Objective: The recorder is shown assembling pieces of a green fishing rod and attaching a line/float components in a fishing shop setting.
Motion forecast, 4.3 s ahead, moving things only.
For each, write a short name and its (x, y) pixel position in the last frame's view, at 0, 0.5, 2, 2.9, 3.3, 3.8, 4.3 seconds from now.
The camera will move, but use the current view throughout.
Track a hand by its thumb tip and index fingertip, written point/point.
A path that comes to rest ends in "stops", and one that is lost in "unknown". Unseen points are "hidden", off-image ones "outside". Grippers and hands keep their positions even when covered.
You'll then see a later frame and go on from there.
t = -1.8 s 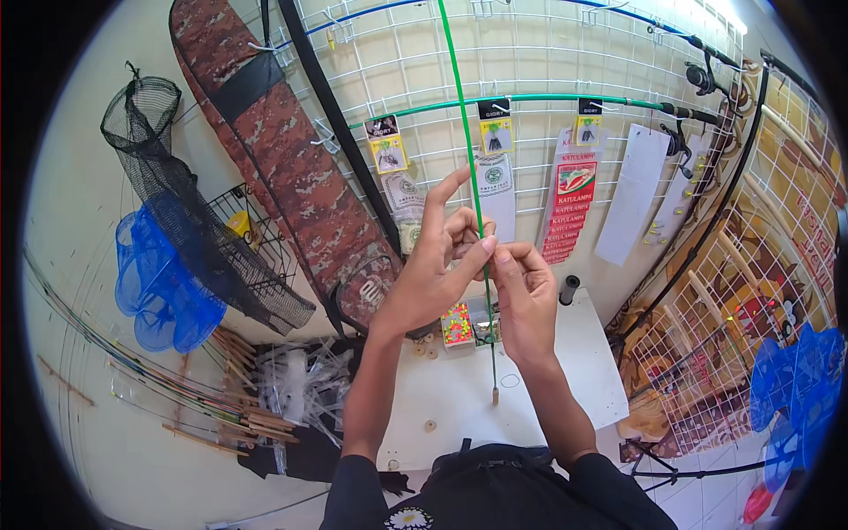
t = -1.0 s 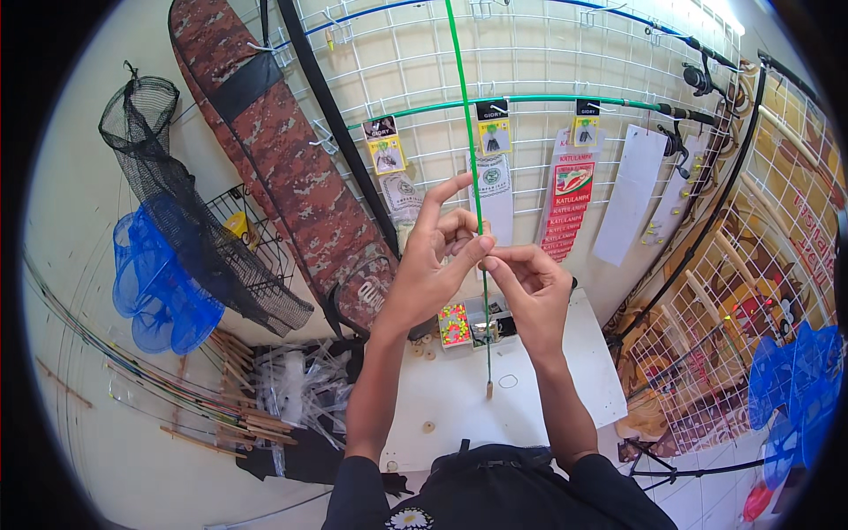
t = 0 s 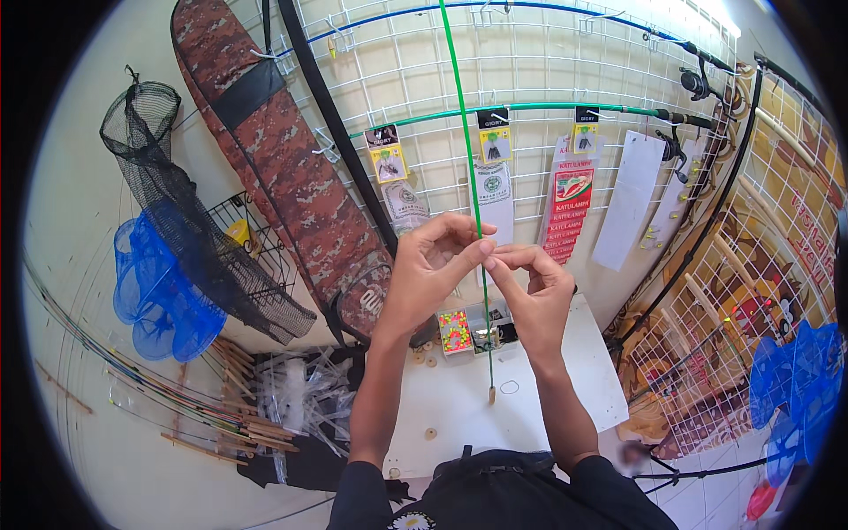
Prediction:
thin green fishing rod with wooden handle: (470, 159) (481, 158) (541, 158) (629, 300) (613, 322) (647, 292) (644, 288)
left hand: (489, 248)/(488, 232) (500, 247)/(483, 203) (474, 278)/(479, 259) (540, 355)/(546, 343) (550, 363)/(557, 348) (622, 309)/(626, 298) (619, 306)/(620, 302)
right hand: (490, 264)/(493, 258) (500, 265)/(506, 246) (682, 274)/(678, 253) (648, 309)/(652, 303) (646, 307)/(649, 300) (642, 299)/(644, 297) (646, 301)/(652, 293)

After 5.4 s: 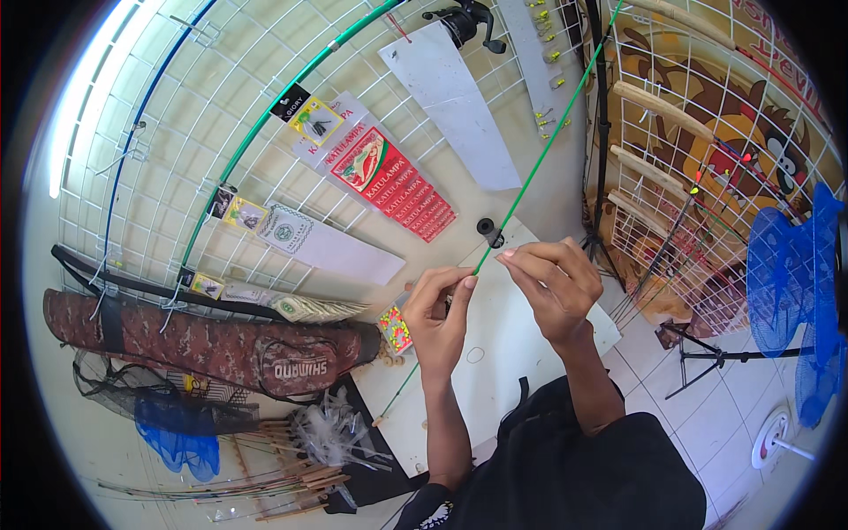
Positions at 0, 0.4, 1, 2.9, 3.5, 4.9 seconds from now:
thin green fishing rod with wooden handle: (500, 233) (499, 232) (494, 235) (505, 222) (488, 219) (493, 205)
left hand: (471, 280)/(470, 271) (469, 279)/(467, 271) (465, 279)/(465, 270) (473, 273)/(471, 269) (456, 291)/(454, 277) (488, 302)/(474, 275)
right hand: (513, 264)/(514, 249) (511, 258)/(513, 244) (507, 258)/(507, 245) (520, 251)/(519, 235) (474, 295)/(463, 270) (500, 291)/(494, 287)

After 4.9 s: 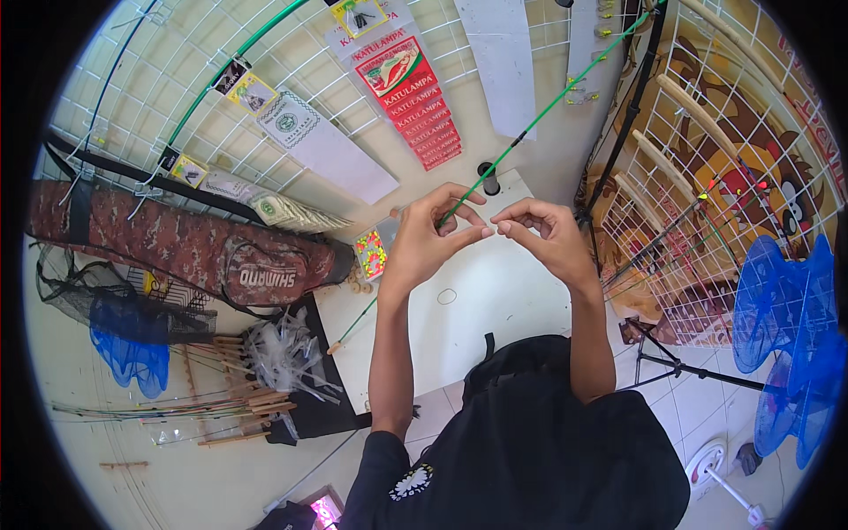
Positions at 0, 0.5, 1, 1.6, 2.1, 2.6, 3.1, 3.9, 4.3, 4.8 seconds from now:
thin green fishing rod with wooden handle: (517, 140) (501, 133) (489, 126) (491, 127) (504, 138) stops
clear fishing line: (496, 228) (504, 227) (563, 207) (572, 204) hidden hidden hidden hidden hidden hidden
left hand: (488, 236)/(479, 205) (474, 228)/(464, 201) (465, 224)/(457, 195) (465, 224)/(458, 194) (478, 228)/(471, 200) (477, 234)/(469, 206) stops
right hand: (503, 228)/(496, 222) (536, 232)/(538, 226) (600, 207)/(599, 207) (625, 196)/(626, 199) (551, 166)/(562, 150) (524, 169)/(526, 155) (525, 168)/(526, 154) (523, 168)/(514, 160) unknown

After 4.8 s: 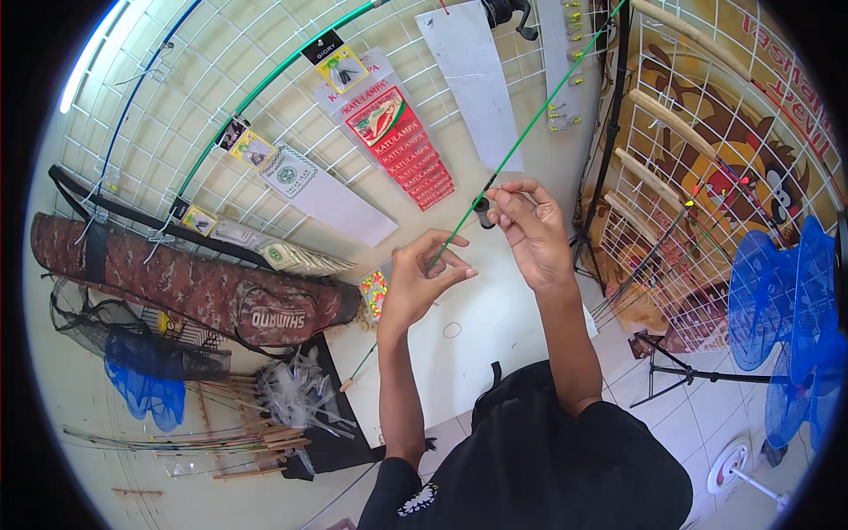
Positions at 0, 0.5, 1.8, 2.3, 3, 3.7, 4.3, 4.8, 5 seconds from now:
thin green fishing rod with wooden handle: (490, 182) (493, 183) (484, 184) (488, 178) (466, 168) (464, 167) (486, 174) stops
clear fishing line: hidden hidden hidden hidden (509, 254) (552, 233) hidden hidden hidden
left hand: (473, 271)/(463, 247) (473, 272)/(463, 248) (474, 271)/(463, 247) (469, 267)/(462, 243) (455, 257)/(443, 232) (450, 257)/(443, 227) (467, 256)/(461, 229) stops
right hand: (503, 199)/(504, 188) (503, 199)/(501, 190) (502, 181)/(492, 180) (484, 279)/(474, 258) (564, 255)/(561, 256) (593, 225)/(590, 232) (591, 196)/(586, 205) (510, 194)/(512, 181) (506, 194)/(506, 185)

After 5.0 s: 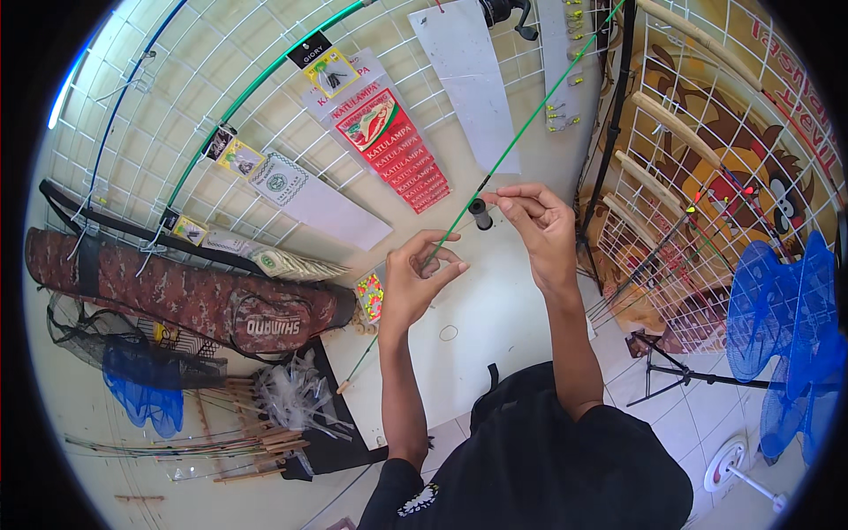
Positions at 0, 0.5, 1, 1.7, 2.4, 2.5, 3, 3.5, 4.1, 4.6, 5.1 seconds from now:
thin green fishing rod with wooden handle: (484, 183) (486, 184) (484, 184) (486, 186) (487, 185) (487, 184) (489, 185) (488, 186) (480, 193) (490, 183) (502, 184)
right hand: (503, 203)/(502, 193) (502, 200)/(502, 191) (498, 207)/(501, 202) (491, 204)/(508, 195) (492, 198)/(515, 188) (491, 198)/(512, 189) (488, 201)/(510, 189) (493, 199)/(493, 178) (489, 190)/(489, 183) (509, 171)/(507, 170) (572, 101)/(568, 102)

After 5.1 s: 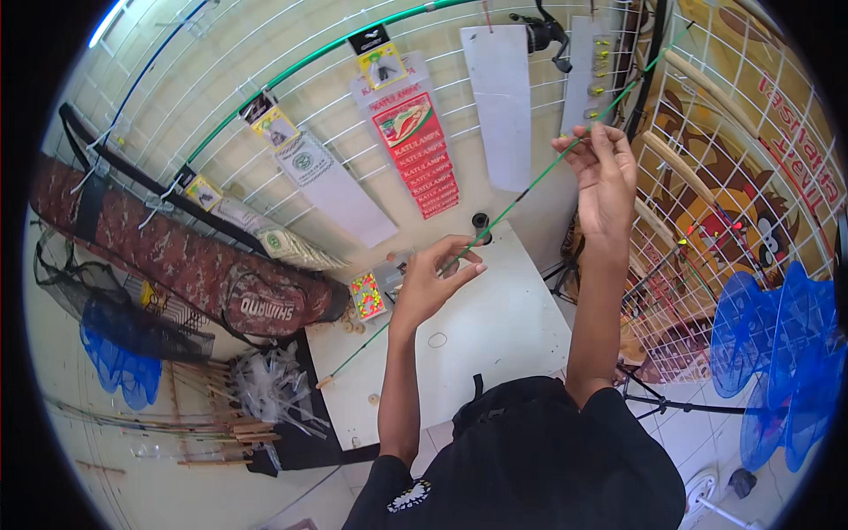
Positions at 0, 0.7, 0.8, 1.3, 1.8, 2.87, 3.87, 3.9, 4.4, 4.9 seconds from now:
thin green fishing rod with wooden handle: (522, 195) (444, 300) (441, 301) (372, 361) (381, 378) (393, 375) (398, 354) stops
left hand: (483, 271)/(477, 245) (394, 345)/(391, 339) (390, 349)/(388, 343) (345, 395)/(343, 387) (338, 416)/(336, 408) (493, 298)/(495, 283) (490, 276)/(491, 275) stops
right hand: (599, 129)/(595, 130) (640, 129)/(642, 140) (645, 130)/(648, 140) (563, 173)/(559, 181) (506, 277)/(503, 278) (483, 310)/(481, 310) (509, 278)/(521, 274) (510, 278)/(522, 275) (510, 274)/(523, 271) (513, 269)/(517, 262)

